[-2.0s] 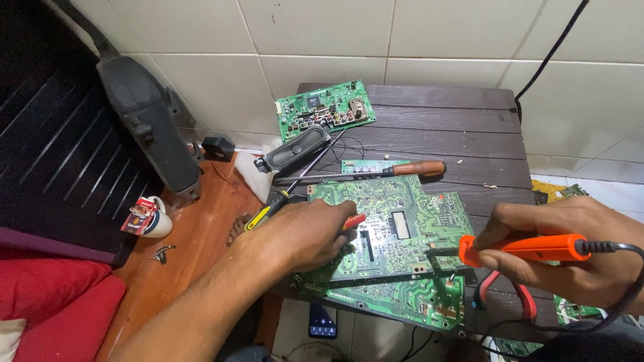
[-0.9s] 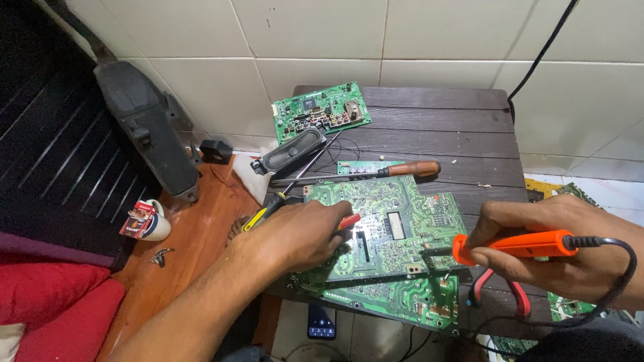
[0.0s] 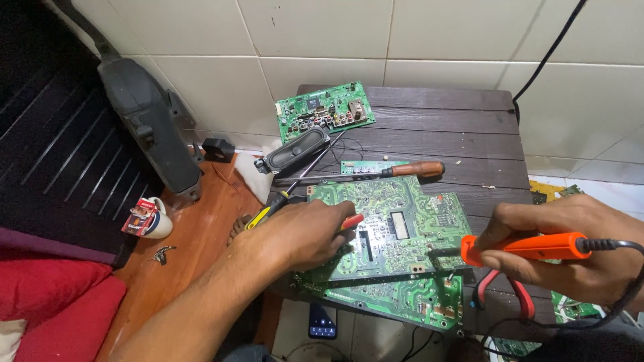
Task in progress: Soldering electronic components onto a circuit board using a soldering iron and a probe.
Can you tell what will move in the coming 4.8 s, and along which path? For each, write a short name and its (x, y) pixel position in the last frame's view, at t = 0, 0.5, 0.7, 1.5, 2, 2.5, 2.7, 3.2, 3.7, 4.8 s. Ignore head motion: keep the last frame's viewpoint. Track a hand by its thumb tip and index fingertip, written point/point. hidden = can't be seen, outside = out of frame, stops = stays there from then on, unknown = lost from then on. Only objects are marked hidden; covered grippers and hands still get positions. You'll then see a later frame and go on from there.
orange soldering iron: (509, 247) (503, 248) (500, 251) (494, 248) (517, 240) (522, 218) (527, 185) (545, 163) (503, 178) (589, 154)
large green notched circuit board: (388, 227) (387, 228) (385, 228) (386, 228) (386, 227) (387, 227) (387, 228) (387, 230) (387, 228) (408, 219)
yellow tool with red cap: (351, 222) (350, 222) (348, 222) (348, 221) (348, 221) (347, 220) (346, 220) (326, 190) (306, 173) (298, 151)
left hand: (343, 236)/(338, 228) (343, 236)/(342, 225) (341, 236)/(341, 226) (339, 236)/(341, 224) (342, 234)/(339, 226) (340, 234)/(335, 232) (327, 232)/(332, 226) (337, 204)/(320, 187) (329, 188)/(308, 193) (344, 163)/(328, 163)
right hand: (490, 261)/(487, 256) (484, 260)/(480, 256) (481, 261)/(479, 262) (472, 255)/(474, 261) (489, 253)/(496, 254) (501, 229)/(498, 219) (503, 196)/(509, 186) (523, 162)/(532, 152) (486, 185)/(491, 174) (589, 148)/(576, 132)

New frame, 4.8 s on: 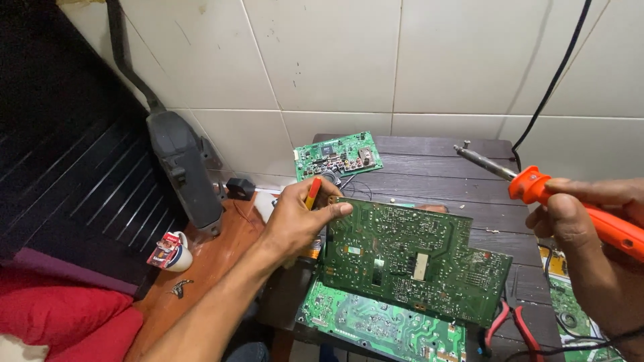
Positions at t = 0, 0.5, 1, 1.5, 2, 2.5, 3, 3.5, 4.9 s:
orange soldering iron: (563, 204) (548, 206) (465, 243) (428, 259) (421, 263) (419, 264) (414, 269) (412, 272) (429, 255)
large green notched circuit board: (410, 258) (400, 261) (400, 273) (397, 273) stops
yellow tool with red cap: (312, 194) (315, 198) (324, 208) (324, 211) stops
left hand: (352, 206)/(338, 205) (348, 209)/(334, 212) (347, 225)/(335, 213) (345, 228)/(327, 227) (345, 228)/(330, 218) (345, 229)/(328, 225) (345, 230)/(330, 223) (344, 230)/(330, 211) (343, 231)/(326, 230)
right hand: (561, 199)/(552, 184) (547, 202)/(537, 187) (452, 240)/(445, 246) (421, 257)/(416, 258) (414, 260)/(413, 271) (411, 263)/(410, 274) (406, 271)/(406, 278) (401, 277)/(404, 277) (416, 251)/(416, 260)

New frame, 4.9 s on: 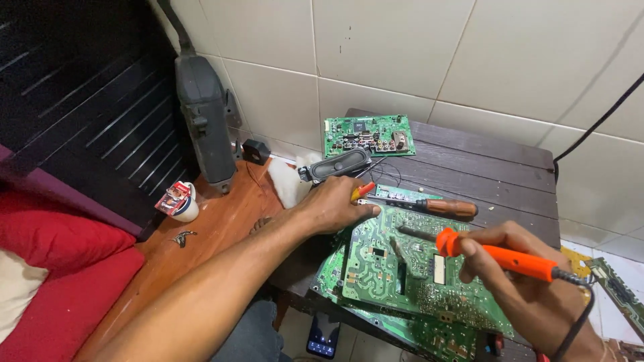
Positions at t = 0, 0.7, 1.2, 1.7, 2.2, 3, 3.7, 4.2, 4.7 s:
orange soldering iron: (478, 251) (454, 266) (451, 263) (452, 262) (465, 257) (463, 264) (466, 265) (464, 266) (458, 270)
right hand: (466, 245)/(460, 253) (443, 267)/(443, 271) (444, 263)/(443, 271) (444, 260)/(445, 272) (458, 252)/(455, 265) (452, 265)/(450, 265) (454, 268)/(450, 268) (453, 269)/(450, 269) (446, 276)/(444, 272)

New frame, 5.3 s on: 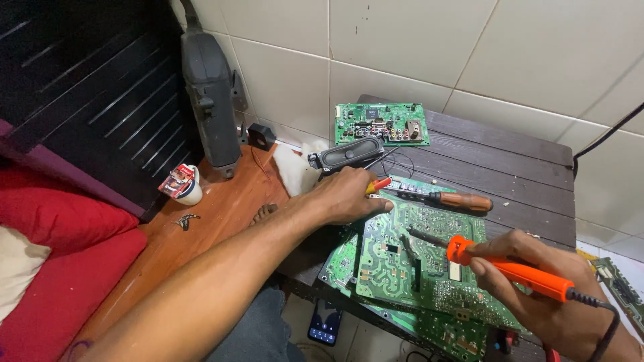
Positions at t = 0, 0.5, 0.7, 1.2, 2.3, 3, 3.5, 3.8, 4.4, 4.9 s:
orange soldering iron: (488, 261) (478, 267) (475, 267) (479, 263) (475, 268) (474, 269) (473, 270) (471, 271) (478, 265) (476, 266)
right hand: (479, 266)/(473, 262) (465, 273)/(463, 268) (461, 272)/(459, 266) (467, 268)/(462, 262) (466, 280)/(453, 267) (465, 282)/(454, 266) (463, 282)/(453, 268) (461, 281)/(451, 269) (466, 274)/(465, 260) (464, 274)/(460, 262)

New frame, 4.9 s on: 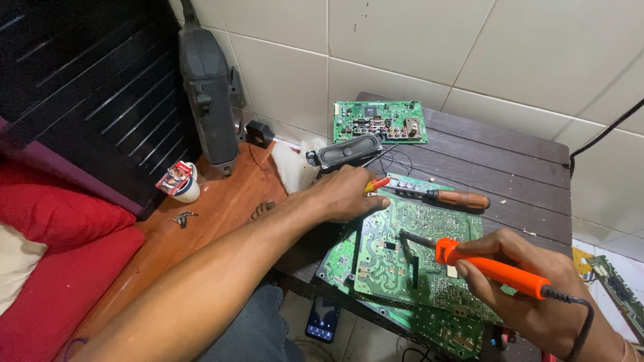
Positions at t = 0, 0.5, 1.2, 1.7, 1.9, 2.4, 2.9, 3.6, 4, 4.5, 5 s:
right hand: (463, 270)/(459, 258) (459, 268)/(462, 263) (463, 267)/(465, 256) (461, 265)/(463, 255) (460, 263)/(464, 258) (462, 260)/(461, 255) (473, 257)/(471, 255) (464, 264)/(464, 256) stops

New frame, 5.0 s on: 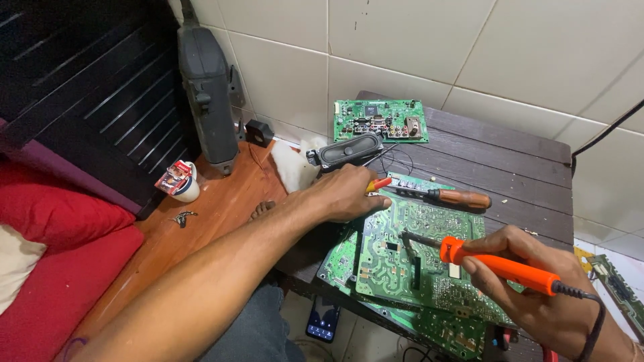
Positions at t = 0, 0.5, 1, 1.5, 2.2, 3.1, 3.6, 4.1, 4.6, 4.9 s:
orange soldering iron: (482, 259) (483, 259) (484, 260) (481, 259) (473, 260) (479, 258) (472, 262) (470, 265) (476, 260) (472, 263)
right hand: (470, 265)/(470, 258) (472, 265)/(470, 258) (471, 265)/(470, 256) (469, 265)/(469, 257) (462, 264)/(464, 260) (468, 263)/(470, 257) (462, 268)/(466, 263) (460, 271)/(461, 269) (467, 264)/(470, 259) (463, 268)/(466, 262)

